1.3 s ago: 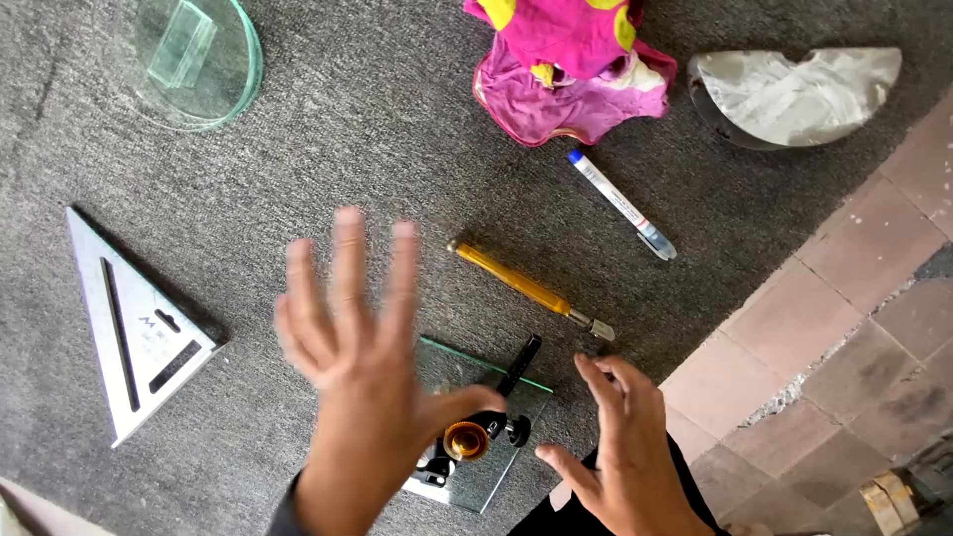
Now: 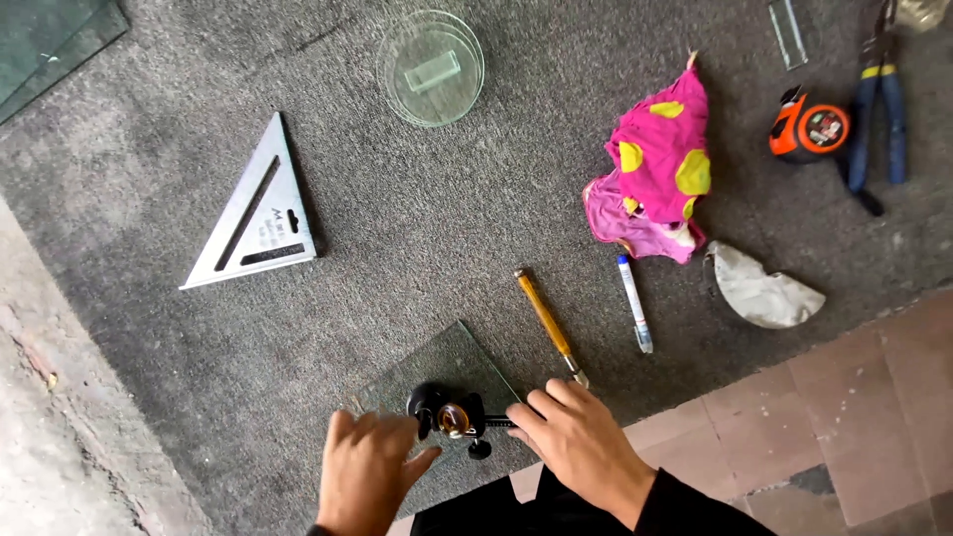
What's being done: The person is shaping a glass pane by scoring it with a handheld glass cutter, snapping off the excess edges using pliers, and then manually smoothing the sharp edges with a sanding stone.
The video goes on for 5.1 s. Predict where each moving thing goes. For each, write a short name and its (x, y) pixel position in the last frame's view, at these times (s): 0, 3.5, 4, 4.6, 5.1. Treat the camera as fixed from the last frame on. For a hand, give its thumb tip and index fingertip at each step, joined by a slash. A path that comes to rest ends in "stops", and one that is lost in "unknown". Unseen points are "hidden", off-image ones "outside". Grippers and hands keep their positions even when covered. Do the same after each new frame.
clear rectangular glass pane: (439, 409) hidden hidden (400, 354) (310, 450)
black suction-cup circle cutter: (454, 417) (564, 149) stops
blue-handled pliers: (879, 89) (879, 89) (879, 89) (866, 78) (904, 104)

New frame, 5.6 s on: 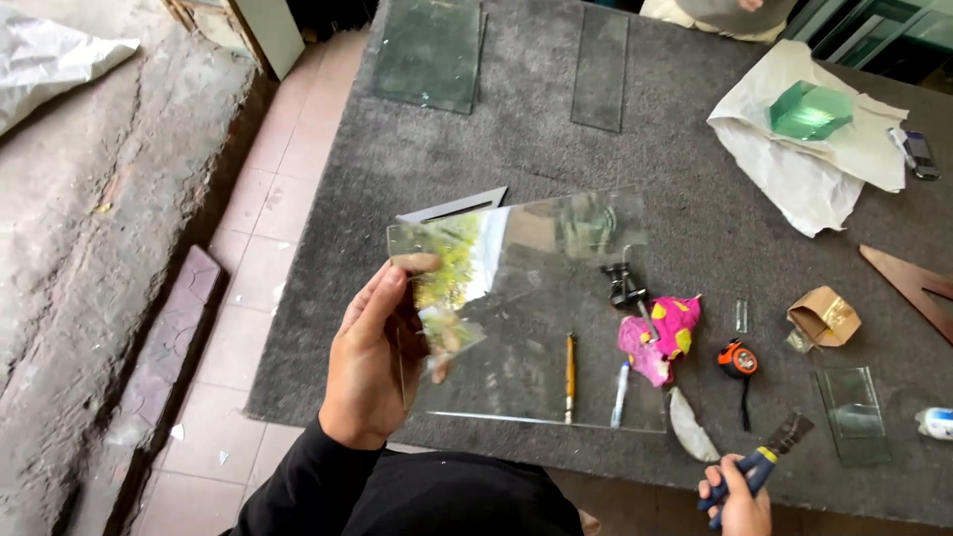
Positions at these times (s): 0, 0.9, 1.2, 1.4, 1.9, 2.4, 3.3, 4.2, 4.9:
clear rectangular glass pane: (529, 316) (259, 414) (340, 395) (368, 391) (373, 389) (354, 411) (353, 411) (354, 411) (348, 424)
blue-handled pliers: (762, 459) outside outside (416, 526) (397, 513) (339, 505) (341, 515) (368, 518) outside
left hand: (400, 272)/(436, 269) (135, 379)/(197, 373) (290, 367)/(317, 375) (327, 363)/(345, 372) (369, 366)/(366, 344) (362, 394)/(353, 375) (361, 394)/(350, 382) (361, 394)/(350, 383) (362, 413)/(358, 397)
right hand: (724, 456)/(727, 461) outside/(377, 530) outside outside outside outside/(343, 525) outside outside outside

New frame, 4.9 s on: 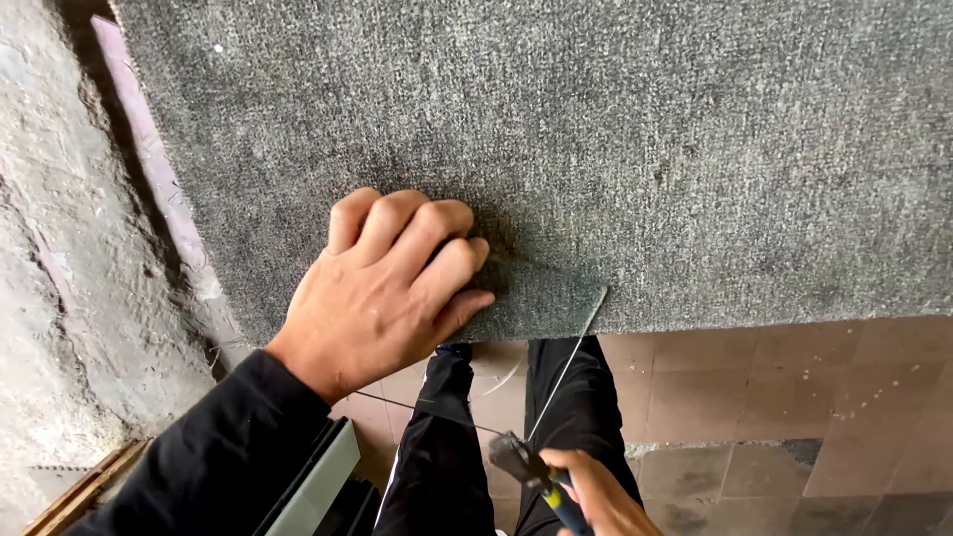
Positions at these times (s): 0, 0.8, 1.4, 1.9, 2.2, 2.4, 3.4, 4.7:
clear rectangular glass pane: (469, 325) (464, 330) (459, 334) (434, 298) (430, 297) (434, 299) (421, 301) (433, 291)
blue-handled pliers: (552, 494) (598, 448) (586, 450) (523, 453) (562, 438) (560, 438) (551, 441) (581, 445)
left hand: (494, 290)/(467, 252) (500, 310)/(485, 270) (502, 306)/(489, 271) (443, 241)/(377, 189) (451, 244)/(384, 197) (454, 250)/(388, 206) (518, 312)/(506, 230) (540, 310)/(510, 235)
right hand: (563, 524)/(538, 453) (627, 483)/(571, 412) (601, 484)/(574, 432) (527, 505)/(512, 444) (560, 470)/(550, 436) (561, 470)/(557, 437) (569, 479)/(536, 412) (586, 472)/(565, 420)

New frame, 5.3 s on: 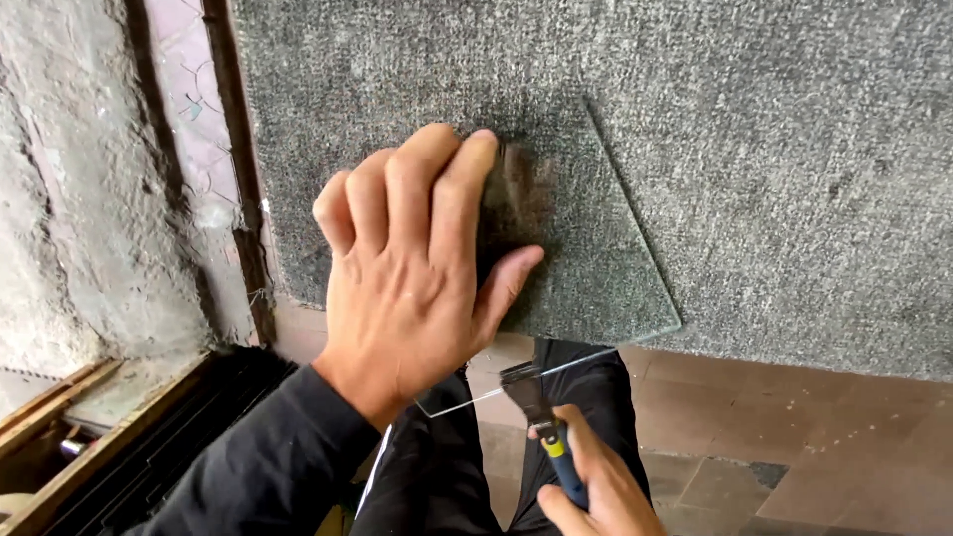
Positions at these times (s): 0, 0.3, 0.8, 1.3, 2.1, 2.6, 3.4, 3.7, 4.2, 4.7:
clear rectangular glass pane: (499, 261) (499, 270) (499, 268) (502, 270) (514, 273) (502, 294) (492, 289) (501, 249) (509, 277) (515, 276)
blue-handled pliers: (554, 445) (601, 444) (594, 445) (587, 446) (617, 444) (607, 469) (615, 455) (533, 455) (584, 451) (584, 452)
left hand: (542, 249)/(480, 142) (552, 256)/(501, 153) (549, 257)/(502, 157) (548, 260)/(500, 159) (554, 270)/(516, 165) (569, 316)/(601, 210) (565, 323)/(604, 222) (503, 207)/(425, 116) (548, 247)/(495, 136) (554, 250)/(495, 151)
right hand: (546, 485)/(540, 420) (593, 481)/(580, 433) (597, 470)/(587, 405) (591, 471)/(581, 405) (619, 471)/(611, 393) (597, 510)/(584, 427) (616, 485)/(604, 424) (533, 434)/(522, 459) (562, 493)/(562, 441) (585, 486)/(582, 413)

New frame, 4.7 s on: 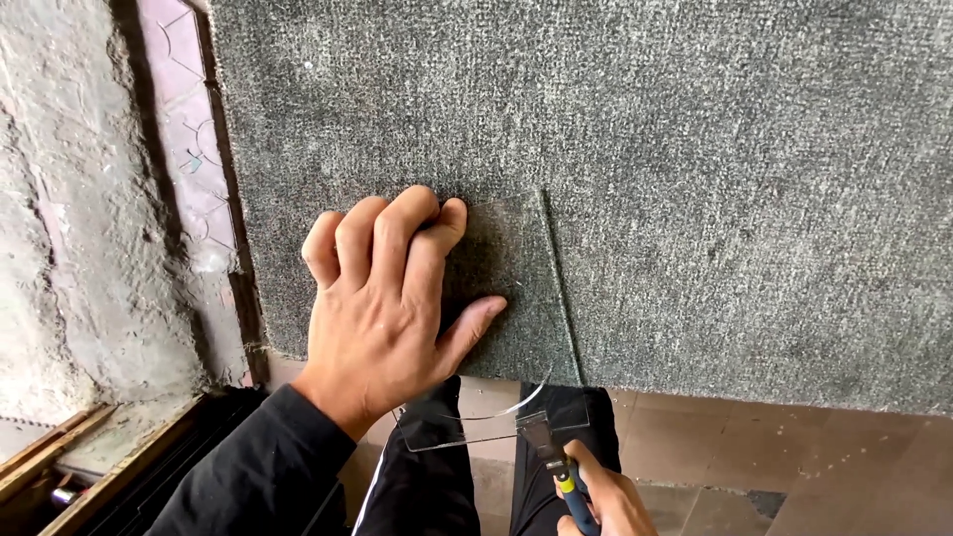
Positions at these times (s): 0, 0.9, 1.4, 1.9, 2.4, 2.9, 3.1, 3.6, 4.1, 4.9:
clear rectangular glass pane: (474, 325) (469, 345) (473, 339) (467, 348) (478, 370) (508, 500) outside outside (501, 443) (517, 195)
blue-handled pliers: (566, 482) (578, 489) (576, 491) (644, 495) (620, 438) (819, 512) outside outside (860, 363) (923, 214)
left hand: (506, 301)/(454, 220) (536, 355)/(546, 258) (534, 353)/(544, 259) (496, 320)/(449, 243) (437, 332)/(397, 301) (374, 460)/(404, 413) outside/(330, 509) outside (329, 405)/(350, 343) (410, 255)/(403, 228)
right hand: (568, 517)/(564, 443) (591, 518)/(569, 474) (577, 534)/(567, 469) (620, 485)/(622, 494) (541, 440)/(575, 422) outside/(716, 507) outside outside (767, 388)/(788, 382) outside

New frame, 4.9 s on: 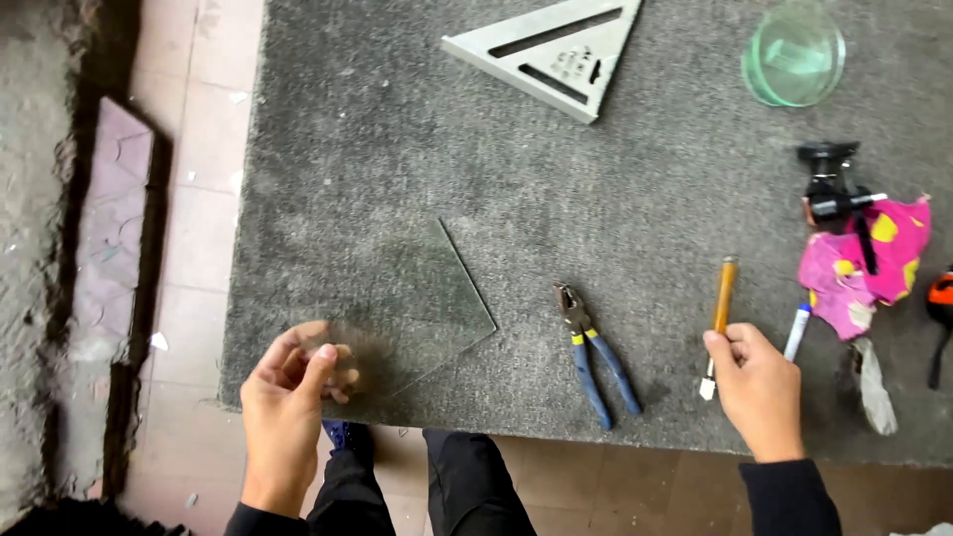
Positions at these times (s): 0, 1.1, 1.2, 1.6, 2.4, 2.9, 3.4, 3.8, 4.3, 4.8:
clear rectangular glass pane: (399, 316) (356, 358) (356, 357) (357, 359) (358, 359) (356, 360) (354, 365) (355, 366) (416, 308) (402, 303)
amber-handled glass cutter: (719, 325) (529, 423) (523, 417) (507, 403) (477, 426) (455, 434) (483, 459) (531, 480) (507, 489) (436, 446)
left hand: (330, 348)/(327, 331) (341, 453)/(308, 346) (340, 454)/(309, 347) (343, 452)/(311, 346) (340, 454)/(310, 344) (339, 452)/(310, 345) (339, 451)/(308, 350) (322, 471)/(311, 352) (390, 416)/(357, 289) (377, 419)/(324, 297)
right hand: (712, 338)/(715, 358) (482, 404)/(492, 400) (481, 396)/(496, 404) (477, 382)/(481, 381) (441, 384)/(452, 394) (420, 388)/(435, 408) (452, 419)/(457, 439) (493, 442)/(494, 467) (472, 447)/(470, 452) (404, 403)/(410, 404)

